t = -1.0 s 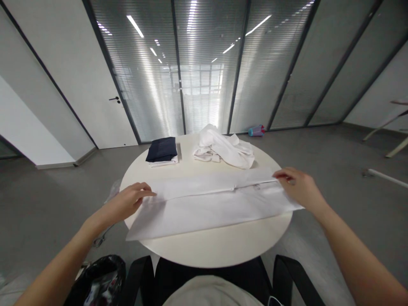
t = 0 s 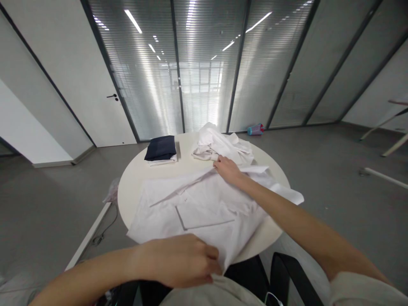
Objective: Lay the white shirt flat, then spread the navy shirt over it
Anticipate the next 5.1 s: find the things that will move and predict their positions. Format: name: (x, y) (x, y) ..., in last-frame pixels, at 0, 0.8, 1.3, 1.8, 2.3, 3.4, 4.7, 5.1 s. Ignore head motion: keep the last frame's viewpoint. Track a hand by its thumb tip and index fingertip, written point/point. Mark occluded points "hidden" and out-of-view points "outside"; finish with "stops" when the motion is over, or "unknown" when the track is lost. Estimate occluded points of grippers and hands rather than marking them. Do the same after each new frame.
white shirt: (207, 212) (205, 225) (204, 195) (203, 168) (220, 144) (232, 143) stops
navy garment: (161, 148) (161, 148) (161, 148) (161, 148) (161, 148) (163, 145) (190, 170) (199, 179)
left hand: (213, 283)/(213, 280) (182, 173)/(182, 167) (206, 179)/(198, 153) (192, 160)/(191, 151) (187, 172)/(188, 171) (163, 157)/(163, 152) (169, 161)/(169, 157) (182, 175)/(183, 165)
right hand: (217, 167)/(216, 168) (215, 186)/(216, 189) (209, 173)/(199, 147) (213, 156)/(219, 138) (220, 143)/(223, 134) (239, 151)/(241, 142) (213, 177)/(206, 160) (219, 184)/(211, 175)

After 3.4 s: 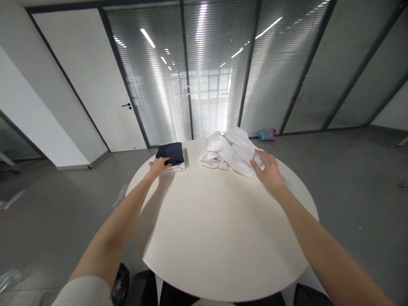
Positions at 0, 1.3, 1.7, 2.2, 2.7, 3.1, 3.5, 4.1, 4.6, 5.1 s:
navy garment: (170, 153) (197, 183) (207, 192) (207, 194) (217, 200) (229, 222) (225, 226) (216, 232) (217, 229) (219, 227)
left hand: (171, 165)/(170, 160) (176, 171)/(176, 166) (190, 185)/(190, 174) (184, 181)/(183, 178) (212, 217)/(222, 202) (185, 209)/(195, 214) (203, 215)/(217, 218) (134, 209)/(140, 205) (199, 232)/(207, 223) (198, 218)/(210, 208)
right hand: (252, 161)/(253, 150) (222, 190)/(215, 171) (229, 197)/(220, 187) (230, 192)/(229, 195) (249, 173)/(249, 176) (283, 218)/(290, 223) (242, 214)/(231, 213) (320, 194)/(314, 194) (242, 219)/(242, 219) (242, 220)/(235, 209)

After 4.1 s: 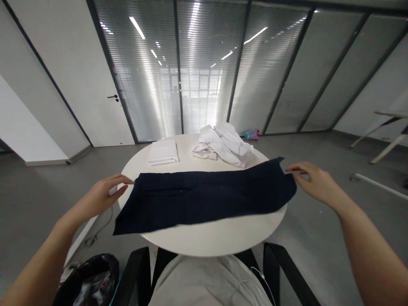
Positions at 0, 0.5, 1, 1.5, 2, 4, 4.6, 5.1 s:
navy garment: (207, 197) (208, 196) (209, 199) (207, 197) (206, 196) (188, 158) (242, 80) (224, 133)
left hand: (131, 188)/(136, 186) (192, 206)/(198, 199) (191, 197)/(201, 189) (184, 185)/(192, 178) (192, 173)/(191, 176) (182, 142)/(187, 136) (181, 161)/(182, 159) (185, 172)/(187, 171)
right hand: (287, 172)/(283, 173) (228, 193)/(228, 195) (228, 198)/(222, 190) (224, 189)/(220, 180) (222, 178)/(222, 181) (189, 182)/(198, 155) (235, 100)/(254, 74) (213, 149)/(220, 131)

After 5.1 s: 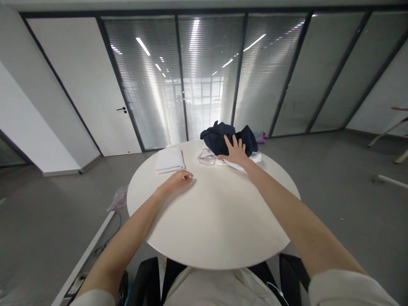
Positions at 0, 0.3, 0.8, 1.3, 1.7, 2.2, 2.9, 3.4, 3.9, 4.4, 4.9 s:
white shirt: (170, 159) (170, 159) (173, 163) (175, 178) (180, 179) (187, 184) (205, 187) (203, 190) (212, 191) (210, 191) (211, 185)
left hand: (191, 180)/(193, 179) (173, 167)/(173, 161) (177, 174)/(176, 166) (165, 167)/(161, 162) (172, 167)/(166, 159) (185, 168)/(186, 155) (190, 196)/(201, 187) (186, 183)/(186, 168) unknown
right hand: (219, 156)/(225, 138) (213, 175)/(208, 167) (213, 179)/(209, 176) (214, 177)/(210, 175) (213, 178)/(210, 176) (205, 192)/(201, 192) (211, 179)/(208, 177) (206, 183)/(210, 183) (299, 163)/(298, 180) (216, 197)/(211, 198) (223, 166)/(213, 163)

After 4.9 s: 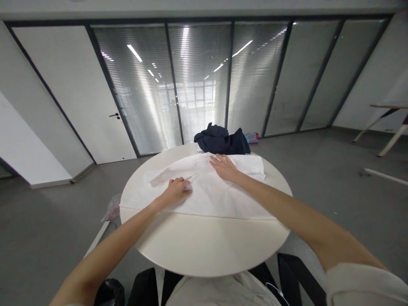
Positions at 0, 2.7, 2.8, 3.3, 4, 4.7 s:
white shirt: (207, 187) (205, 207) (203, 206) (204, 206) (213, 205) (204, 161)
left hand: (189, 190)/(190, 186) (91, 194)/(92, 193) (109, 186)/(113, 188) (157, 185)/(151, 194) (138, 180)/(135, 177) (214, 140)/(206, 132)
right hand: (218, 168)/(208, 165) (266, 154)/(264, 150) (231, 172)/(228, 171) (209, 181)/(209, 183) (264, 115)/(256, 119) (214, 159)/(204, 155)

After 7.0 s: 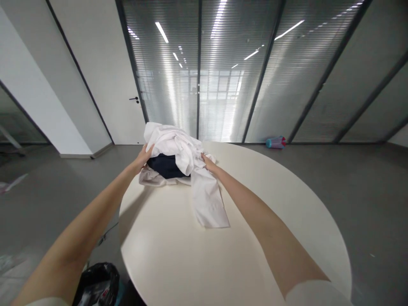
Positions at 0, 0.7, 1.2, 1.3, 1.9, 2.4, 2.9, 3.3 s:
white shirt: (182, 150) (166, 161) (176, 160) (177, 160) (186, 153) (183, 150) (180, 143) (177, 145)
right hand: (197, 164)/(197, 153) (190, 171)/(195, 173) (217, 199)/(216, 196) (220, 192)/(218, 182) (227, 195)/(220, 190) (227, 191)/(222, 189) (222, 200)/(217, 200) (233, 194)/(234, 196)

